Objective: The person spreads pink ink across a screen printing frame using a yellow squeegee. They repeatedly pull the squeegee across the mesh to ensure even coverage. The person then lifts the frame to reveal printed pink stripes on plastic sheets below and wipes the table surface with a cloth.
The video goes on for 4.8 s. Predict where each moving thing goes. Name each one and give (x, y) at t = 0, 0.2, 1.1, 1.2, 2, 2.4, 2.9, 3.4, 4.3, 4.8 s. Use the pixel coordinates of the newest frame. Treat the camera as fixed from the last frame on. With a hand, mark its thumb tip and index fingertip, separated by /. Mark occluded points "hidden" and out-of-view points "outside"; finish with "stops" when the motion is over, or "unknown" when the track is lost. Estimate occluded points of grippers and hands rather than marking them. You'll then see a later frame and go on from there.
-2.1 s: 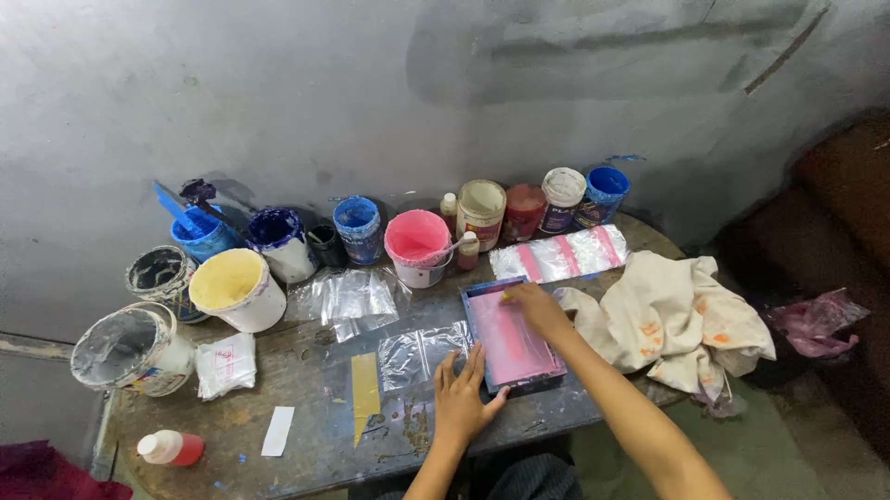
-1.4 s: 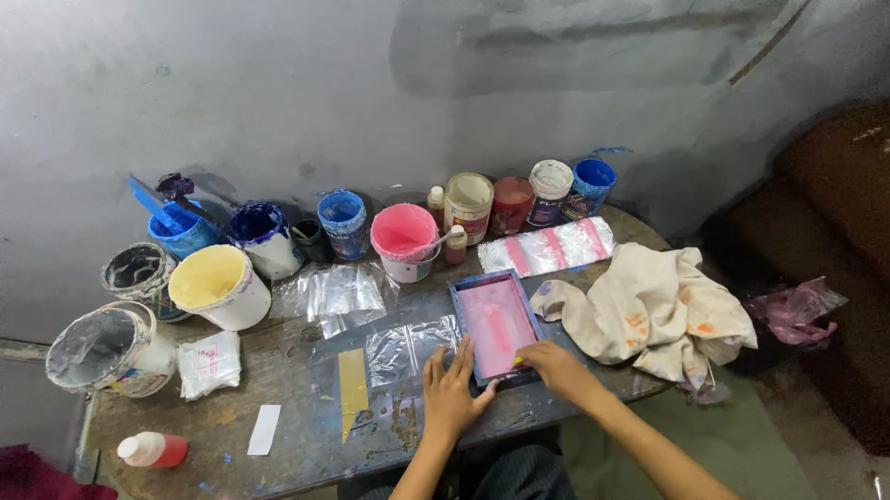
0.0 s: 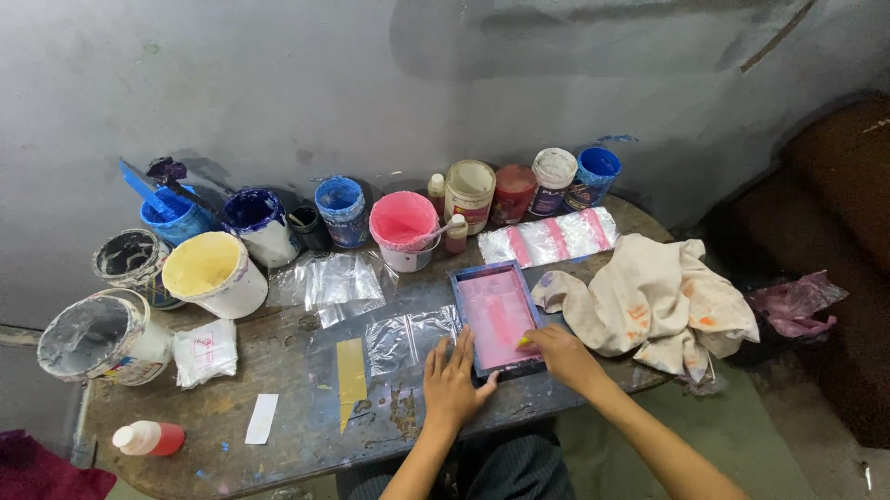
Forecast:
small yellow squeegee: (524, 343) (527, 344) (486, 311) (494, 326) (489, 291) (500, 333) (504, 289) (520, 338) (494, 342) (495, 289)
right hand: (539, 349)/(523, 346) (536, 348)/(526, 346) (502, 319)/(487, 310) (511, 336)/(494, 327) (503, 294)/(487, 292) (521, 345)/(499, 339) (514, 291)/(502, 293) (542, 348)/(518, 338) (497, 344)/(495, 332) (499, 291)/(498, 282)

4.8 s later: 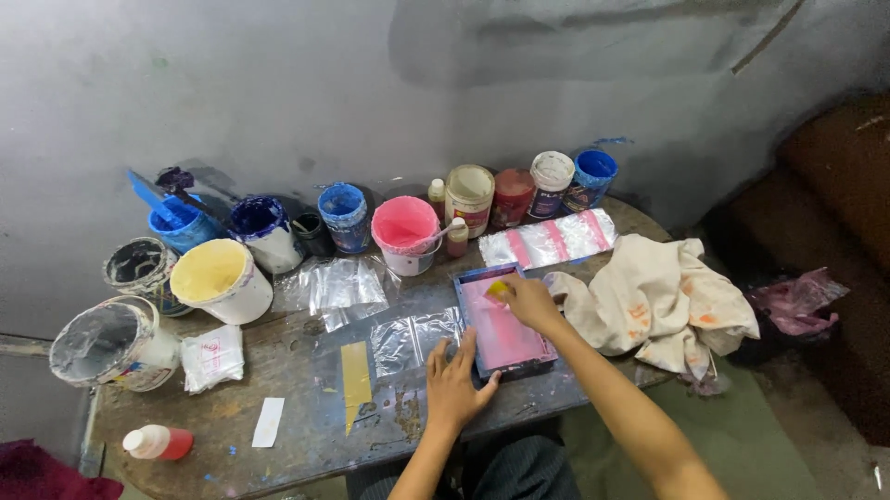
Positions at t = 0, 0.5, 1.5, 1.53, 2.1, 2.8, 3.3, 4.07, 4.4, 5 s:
small yellow squeegee: (496, 290) (487, 303) (495, 304) (495, 311) (506, 296) (513, 316) (516, 320) (499, 325) (516, 354) (478, 285)
right hand: (500, 292)/(500, 283) (504, 308)/(485, 302) (507, 304)/(493, 309) (509, 311)/(495, 312) (516, 296)/(503, 303) (525, 324)/(513, 319) (522, 320)/(511, 325) (513, 333)/(500, 325) (526, 354)/(514, 351) (489, 290)/(475, 288)

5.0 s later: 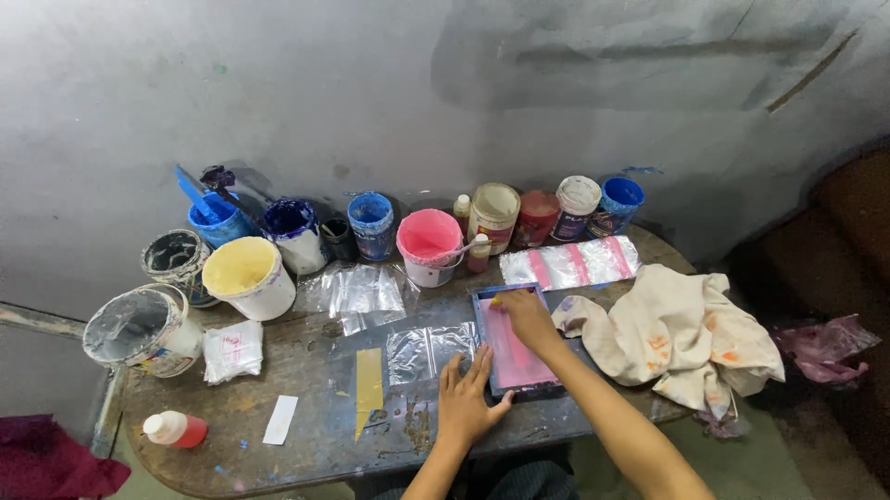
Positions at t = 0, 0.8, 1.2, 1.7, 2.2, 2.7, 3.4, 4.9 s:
small yellow squeegee: (496, 301) (521, 375) (497, 300) (502, 339) (523, 316) (526, 328) (519, 313) (529, 326)
right hand: (507, 308)/(493, 304) (530, 382)/(516, 386) (509, 307)/(495, 302) (520, 350)/(503, 340) (535, 324)/(519, 322) (541, 333)/(525, 326) (536, 321)/(516, 317) (537, 334)/(529, 329)

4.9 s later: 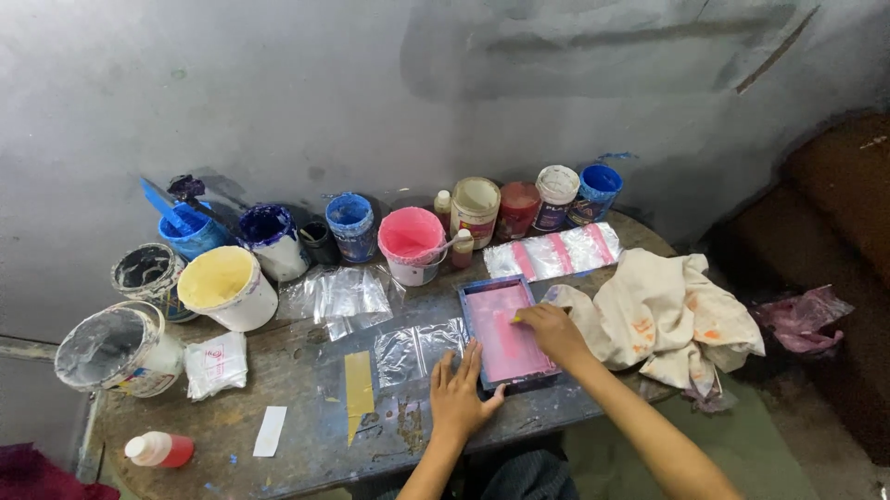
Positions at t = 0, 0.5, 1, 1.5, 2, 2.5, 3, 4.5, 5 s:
small yellow squeegee: (516, 318) (529, 353) (521, 334) (511, 302) (529, 349) (525, 360) (514, 357) (488, 305) (506, 360)
right hand: (524, 325)/(516, 320) (547, 359)/(529, 353) (525, 336)/(517, 330) (517, 307)/(510, 306) (546, 361)/(528, 355) (528, 360)/(524, 367) (517, 360)/(512, 356) (491, 302)/(485, 296) (508, 361)/(501, 359)

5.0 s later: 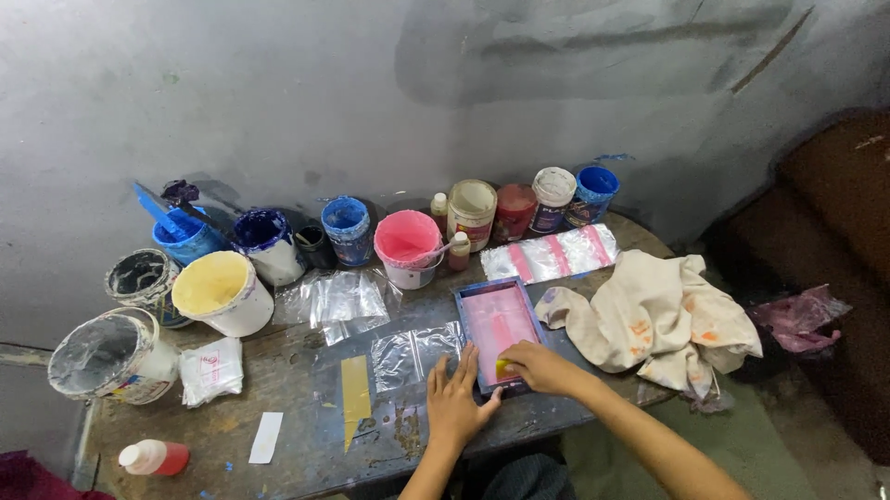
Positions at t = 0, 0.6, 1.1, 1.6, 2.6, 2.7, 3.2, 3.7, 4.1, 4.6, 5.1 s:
small yellow squeegee: (503, 365) (495, 303) (511, 360) (496, 300) (484, 311) (483, 322) (491, 365) (507, 302) (519, 337) (505, 294) (514, 320)
right hand: (506, 367)/(498, 365) (495, 303)/(496, 303) (514, 362)/(509, 363) (499, 301)/(498, 307) (480, 313)/(480, 302) (479, 328)/(480, 313) (492, 366)/(488, 365) (509, 302)/(505, 299) (519, 338)/(518, 339) (503, 294)/(508, 304) (520, 320)/(517, 325)

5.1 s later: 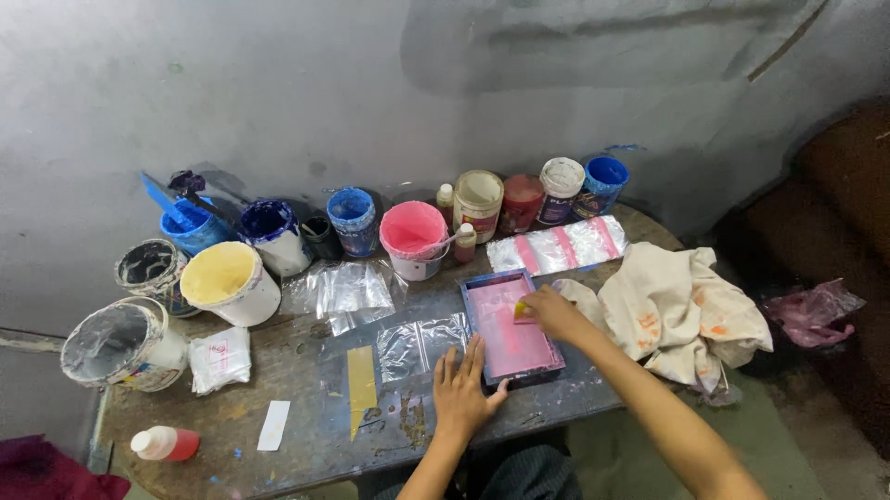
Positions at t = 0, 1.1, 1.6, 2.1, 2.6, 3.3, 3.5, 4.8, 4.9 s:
small yellow squeegee: (521, 311) (504, 284) (511, 323) (507, 299) (507, 326) (493, 285) (494, 298) (522, 353) (520, 335)
right hand: (527, 311)/(524, 315) (508, 286)/(504, 287) (515, 324)/(515, 329) (509, 299)/(504, 292) (510, 324)/(505, 324) (491, 291)/(494, 277) (493, 302)/(497, 307) (523, 354)/(519, 357) (520, 337)/(531, 349)

